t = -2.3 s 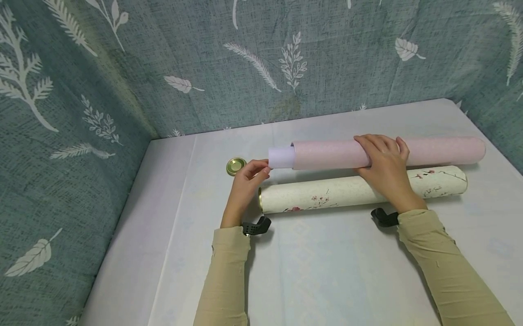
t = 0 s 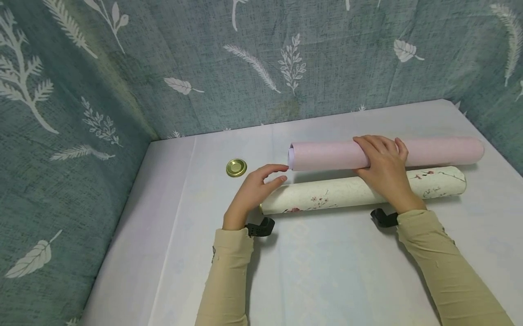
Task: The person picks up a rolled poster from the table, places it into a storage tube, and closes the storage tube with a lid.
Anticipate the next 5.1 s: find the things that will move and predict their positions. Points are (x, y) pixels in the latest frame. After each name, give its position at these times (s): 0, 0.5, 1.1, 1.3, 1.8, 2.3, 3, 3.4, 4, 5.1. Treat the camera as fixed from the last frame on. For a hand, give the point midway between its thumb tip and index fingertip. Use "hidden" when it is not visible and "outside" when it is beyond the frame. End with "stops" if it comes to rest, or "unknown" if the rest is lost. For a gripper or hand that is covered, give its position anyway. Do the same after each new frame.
round gold lid: (236, 168) (236, 168) (236, 168) (236, 168) (236, 168) (236, 168) (236, 168) (237, 167) (239, 174) (242, 179)
left hand: (279, 172) (285, 173) (285, 174) (285, 173) (275, 170) (254, 169) (230, 168) (233, 172) (237, 181) (239, 174)

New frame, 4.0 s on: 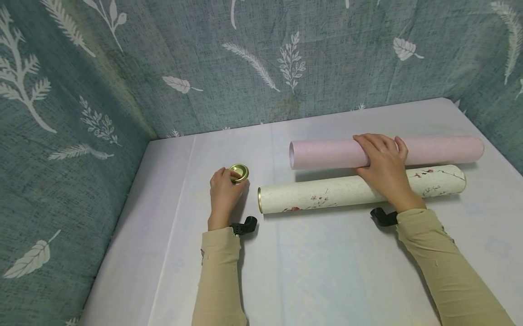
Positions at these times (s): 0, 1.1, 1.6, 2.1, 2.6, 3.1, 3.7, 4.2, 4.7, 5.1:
round gold lid: (239, 173) (242, 178) (241, 177) (241, 177) (243, 170) (244, 172) (246, 173) (244, 172) (242, 165) (248, 159)
left hand: (236, 180) (238, 173) (238, 174) (238, 169) (241, 165) (243, 170) (243, 177) (241, 169) (240, 159) (245, 154)

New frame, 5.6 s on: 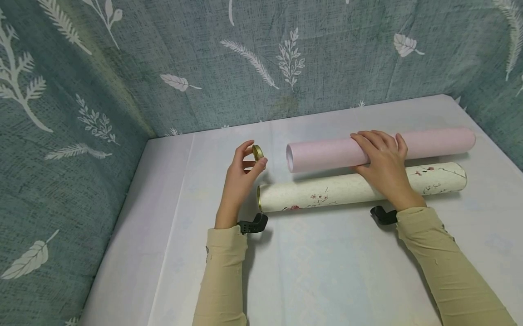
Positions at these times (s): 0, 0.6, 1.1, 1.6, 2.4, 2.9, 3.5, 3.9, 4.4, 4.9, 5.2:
round gold lid: (258, 155) (263, 155) (274, 156) (284, 158) stops
left hand: (253, 150) (259, 151) (269, 153) (279, 154) (282, 155) (282, 154) (284, 158) stops

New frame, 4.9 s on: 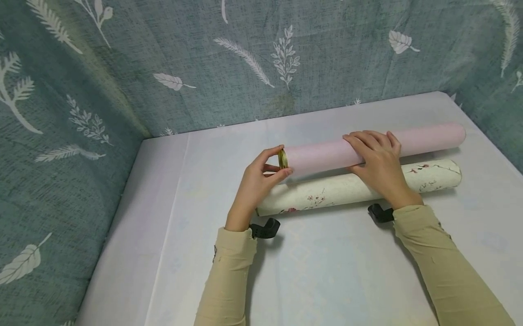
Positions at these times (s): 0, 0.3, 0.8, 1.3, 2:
pink storage tube: (376, 149) (375, 147) (360, 146) (343, 148) hidden
round gold lid: (283, 160) (281, 159) (268, 158) (251, 158) hidden
left hand: (281, 159) (280, 157) (266, 165) (251, 170) unknown

